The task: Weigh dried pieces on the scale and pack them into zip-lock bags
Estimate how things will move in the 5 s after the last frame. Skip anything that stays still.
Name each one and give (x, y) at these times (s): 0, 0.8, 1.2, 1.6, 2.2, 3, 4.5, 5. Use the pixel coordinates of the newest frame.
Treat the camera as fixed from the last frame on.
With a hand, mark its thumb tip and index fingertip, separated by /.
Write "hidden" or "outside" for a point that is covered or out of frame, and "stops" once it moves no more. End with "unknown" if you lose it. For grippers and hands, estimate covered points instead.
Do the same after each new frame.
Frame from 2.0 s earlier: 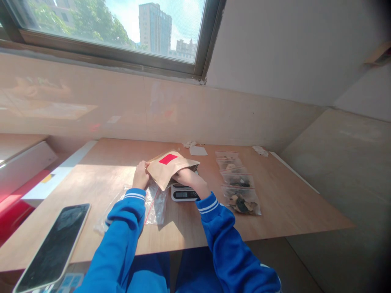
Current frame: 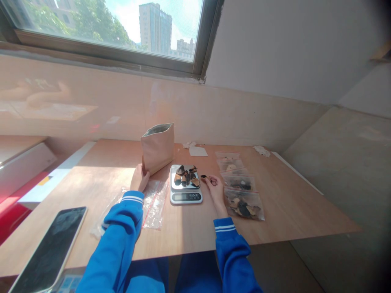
dark dried piece: hidden hidden hidden hidden hidden hidden (181, 154) (192, 162)
right hand: (206, 178)/(209, 177) (191, 165)/(188, 164) (198, 167)/(196, 163) (204, 172)/(201, 170) (198, 173)/(194, 168) (195, 172)/(195, 171) (183, 156)/(178, 154) (195, 161)/(190, 160)

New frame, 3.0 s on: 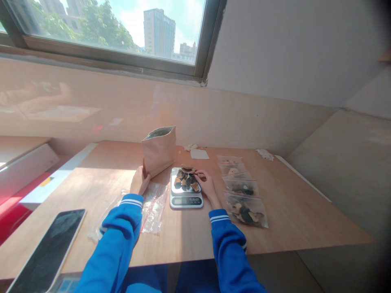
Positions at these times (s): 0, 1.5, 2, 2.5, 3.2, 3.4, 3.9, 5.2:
brown paper pouch with red label: (159, 151) (156, 151) (156, 152) (156, 151) (156, 150) (156, 150) (151, 149) (151, 149)
dark dried piece: hidden (182, 156) (192, 165) (198, 164) (206, 172) stops
left hand: (149, 174)/(147, 170) (146, 173)/(145, 170) (146, 173)/(145, 170) (147, 174)/(145, 170) (146, 173)/(145, 170) (146, 174)/(145, 170) (143, 174)/(140, 168) (147, 174)/(137, 162)
right hand: (196, 175)/(195, 174) (184, 158)/(179, 157) (196, 164)/(191, 163) (192, 166)/(190, 163) (206, 176)/(201, 175) (202, 179)/(198, 176) (191, 187)/(191, 177) (189, 188)/(189, 185)

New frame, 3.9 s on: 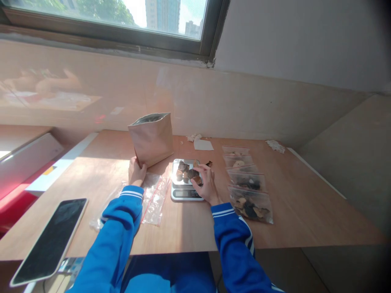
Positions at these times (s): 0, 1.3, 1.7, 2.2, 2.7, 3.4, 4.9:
brown paper pouch with red label: (152, 140) (152, 140) (153, 140) (153, 142) (155, 143) (155, 143) (159, 150)
dark dried piece: (209, 164) (209, 164) (209, 164) (209, 164) (209, 164) (195, 171) (194, 170)
black dried slice: (194, 175) (195, 181) (206, 172) hidden hidden (220, 179) (220, 179)
right hand: (192, 180)/(193, 170) (190, 180)/(191, 178) (200, 168)/(200, 167) (217, 173)/(216, 166) (210, 171)/(208, 170) (201, 175)/(197, 173) (204, 175)/(198, 171)

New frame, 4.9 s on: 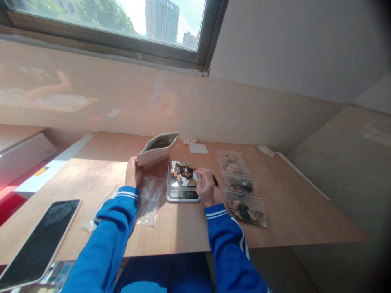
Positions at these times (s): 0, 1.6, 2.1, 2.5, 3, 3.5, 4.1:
brown paper pouch with red label: (156, 152) (164, 169) (164, 170) (164, 168) (162, 166) (155, 145) (153, 145)

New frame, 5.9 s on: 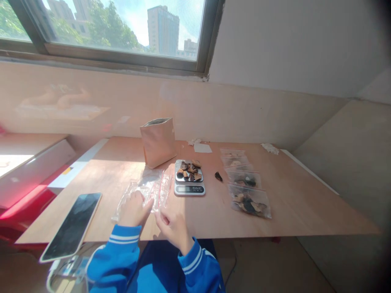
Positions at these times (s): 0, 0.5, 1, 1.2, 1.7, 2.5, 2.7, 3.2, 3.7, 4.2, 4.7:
clear zip-lock bag: (148, 194) (150, 194) (168, 189) (169, 177) (172, 179) (171, 173) (170, 173) (168, 174) stops
bunch of brown and black dried pieces: (189, 171) (189, 171) (189, 171) (189, 171) (189, 169) (175, 164) (170, 170) (169, 171) (167, 172) (169, 172) (162, 167)
left hand: (152, 196)/(145, 200) (155, 189)/(154, 197) (160, 169)/(159, 179) (164, 162)/(163, 169) (165, 169)/(165, 176) stops
right hand: (156, 214)/(166, 226) (164, 207)/(165, 215) (193, 180)/(191, 187) (194, 172)/(198, 165) (191, 175)/(189, 171) (171, 165)/(171, 164) (169, 165)/(171, 159) (177, 169)/(178, 163) (181, 168)/(180, 168) (167, 152)/(167, 157) (162, 151)/(159, 155)

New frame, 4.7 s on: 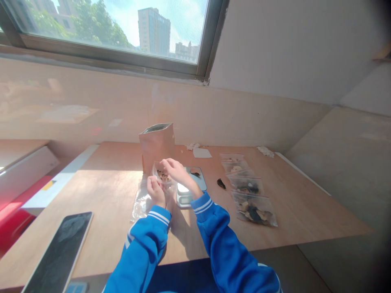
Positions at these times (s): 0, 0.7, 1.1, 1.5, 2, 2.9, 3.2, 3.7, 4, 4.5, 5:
clear zip-lock bag: (165, 183) (166, 182) (166, 182) (169, 185) (185, 193) (192, 206) stops
bunch of brown and black dried pieces: (164, 177) (168, 182) (170, 180) (171, 187) (186, 194) (193, 206) stops
left hand: (154, 175)/(158, 184) (161, 178)/(162, 184) (164, 179)/(166, 187) (165, 180)/(166, 189) (169, 188)/(173, 198) (174, 190)/(176, 190) (175, 192)/(173, 192) (177, 193)/(175, 193) stops
right hand: (164, 160)/(161, 165) (194, 174)/(188, 172) (176, 171)/(167, 171) (173, 176)/(163, 175) (199, 183)/(188, 186) (213, 194)/(207, 192) (214, 194)/(209, 194) (213, 195)/(208, 194) (211, 195)/(208, 194) stops

